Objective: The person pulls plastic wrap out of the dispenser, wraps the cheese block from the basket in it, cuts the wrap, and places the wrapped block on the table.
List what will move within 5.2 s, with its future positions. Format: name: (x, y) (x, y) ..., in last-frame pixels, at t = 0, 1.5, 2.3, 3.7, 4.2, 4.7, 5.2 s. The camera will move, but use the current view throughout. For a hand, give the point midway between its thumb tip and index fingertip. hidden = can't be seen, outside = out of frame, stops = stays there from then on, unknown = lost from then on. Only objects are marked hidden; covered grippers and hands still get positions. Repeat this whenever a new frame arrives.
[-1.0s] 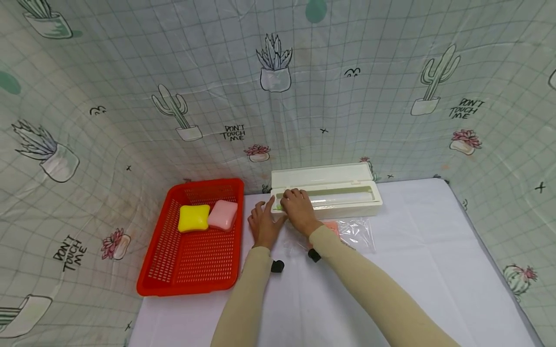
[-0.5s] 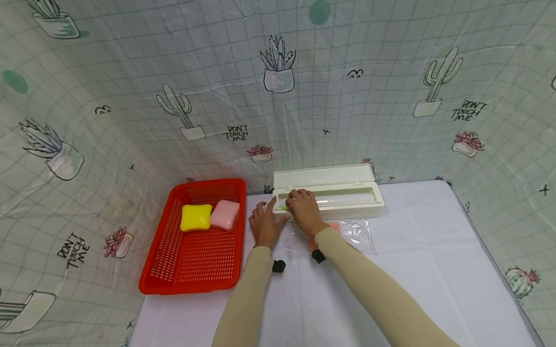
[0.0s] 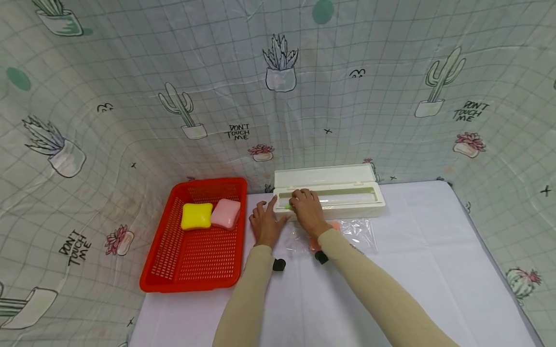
green slide cutter: (289, 206) (328, 204) (332, 203) (375, 206) (379, 203) stops
clear plastic wrap sheet: (345, 236) (345, 236) (345, 236) (345, 236) (345, 236) (345, 236) (324, 245)
left hand: (284, 204) (285, 205) (284, 205) (284, 207) (283, 206) (292, 221) (292, 235)
right hand: (293, 205) (332, 203) (335, 202) (380, 204) (384, 203) (353, 222) (354, 221)

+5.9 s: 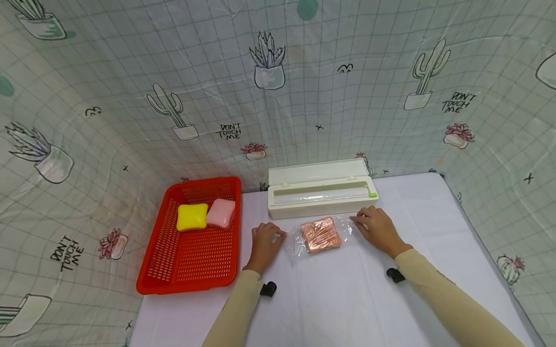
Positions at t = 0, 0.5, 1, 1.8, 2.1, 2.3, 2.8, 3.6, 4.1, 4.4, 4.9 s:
clear plastic wrap sheet: (321, 235) (319, 234) (320, 237) (321, 234) (317, 234) (318, 234) (319, 235) (328, 253) (325, 248) (322, 245) (319, 239)
left hand: (288, 233) (282, 219) (286, 232) (290, 246) (288, 235) (303, 234) (313, 236) (315, 231) (321, 257) (324, 259) (317, 250)
right hand: (354, 220) (353, 206) (356, 212) (359, 227) (340, 226) (328, 230) (325, 233) (343, 247) (339, 252) (338, 249) (335, 253)

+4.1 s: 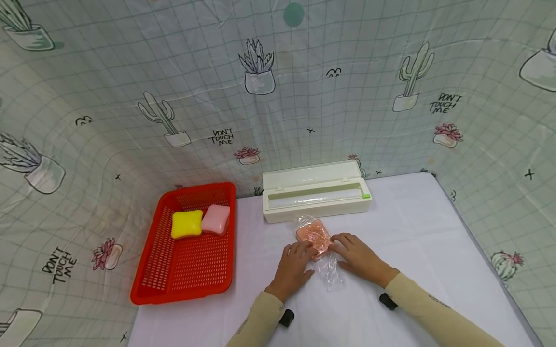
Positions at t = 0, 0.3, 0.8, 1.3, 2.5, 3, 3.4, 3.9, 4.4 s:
pink cheese block: (314, 238) (313, 238) (314, 240) (315, 244) (315, 244) (317, 246) (318, 248) stops
clear plastic wrap sheet: (320, 251) (317, 247) (314, 242) (314, 241) (313, 239) (315, 243) (316, 244) (316, 245) (320, 251)
left hand: (317, 260) (320, 261) (312, 253) (313, 245) (318, 256) (304, 235) (301, 228) (302, 228) (311, 239)
right hand: (334, 253) (333, 251) (330, 254) (328, 248) (320, 255) (319, 233) (313, 221) (313, 228) (323, 240)

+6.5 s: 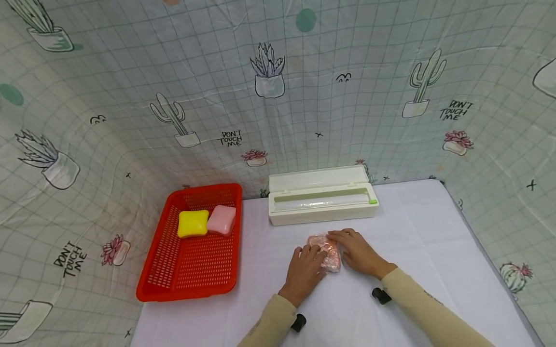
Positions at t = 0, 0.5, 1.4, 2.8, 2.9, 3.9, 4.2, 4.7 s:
pink cheese block: (325, 253) (325, 251) (317, 254) (357, 250) (362, 250) (408, 245) (409, 247) (404, 245)
clear plastic wrap sheet: (325, 253) (325, 251) (317, 254) (357, 250) (362, 250) (408, 245) (409, 247) (404, 245)
left hand: (327, 261) (320, 254) (308, 247) (352, 250) (356, 251) (398, 245) (396, 247) (360, 236)
right hand: (336, 241) (335, 243) (328, 241) (366, 247) (370, 248) (419, 243) (422, 245) (408, 237)

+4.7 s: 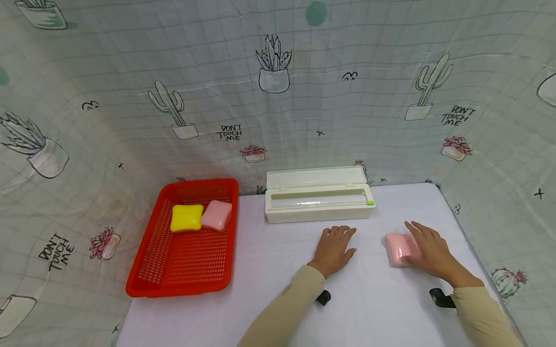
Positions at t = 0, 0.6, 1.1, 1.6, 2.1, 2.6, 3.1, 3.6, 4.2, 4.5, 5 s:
pink cheese block: (403, 249) (417, 254) stops
clear plastic wrap sheet: (403, 249) (417, 254) stops
clear plastic wrap sheet: hidden hidden (318, 203) (318, 203) (318, 203) (318, 203) (317, 202) (318, 200) (319, 198) (319, 196) (319, 192)
left hand: (356, 237) (301, 209) (283, 207) (284, 206) (283, 207) (282, 206) (282, 203) (281, 200) (277, 196) (276, 193) (274, 186)
right hand: (404, 240) (366, 215) (356, 206) (356, 205) (357, 202) (357, 201) (357, 197) (359, 196) (362, 191) (364, 187) (367, 180)

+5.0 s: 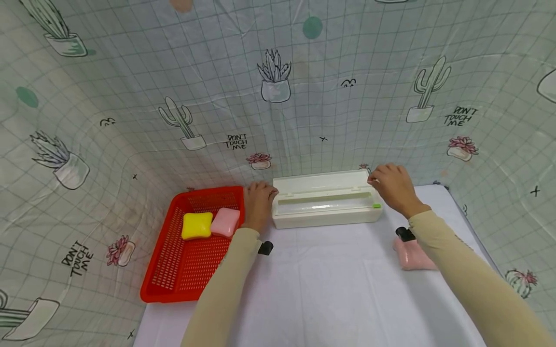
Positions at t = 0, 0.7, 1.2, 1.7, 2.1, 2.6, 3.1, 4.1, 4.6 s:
clear plastic wrap sheet: (324, 196) (323, 190) (323, 186) (322, 181) (323, 178) (322, 173) (322, 168) (322, 158) (323, 163)
left hand: (280, 191) (275, 180) (271, 171) (269, 163) (268, 158) (266, 149) (263, 138) (256, 118) (254, 129)
right hand: (371, 183) (374, 170) (376, 161) (378, 151) (380, 144) (382, 135) (385, 123) (390, 99) (395, 109)

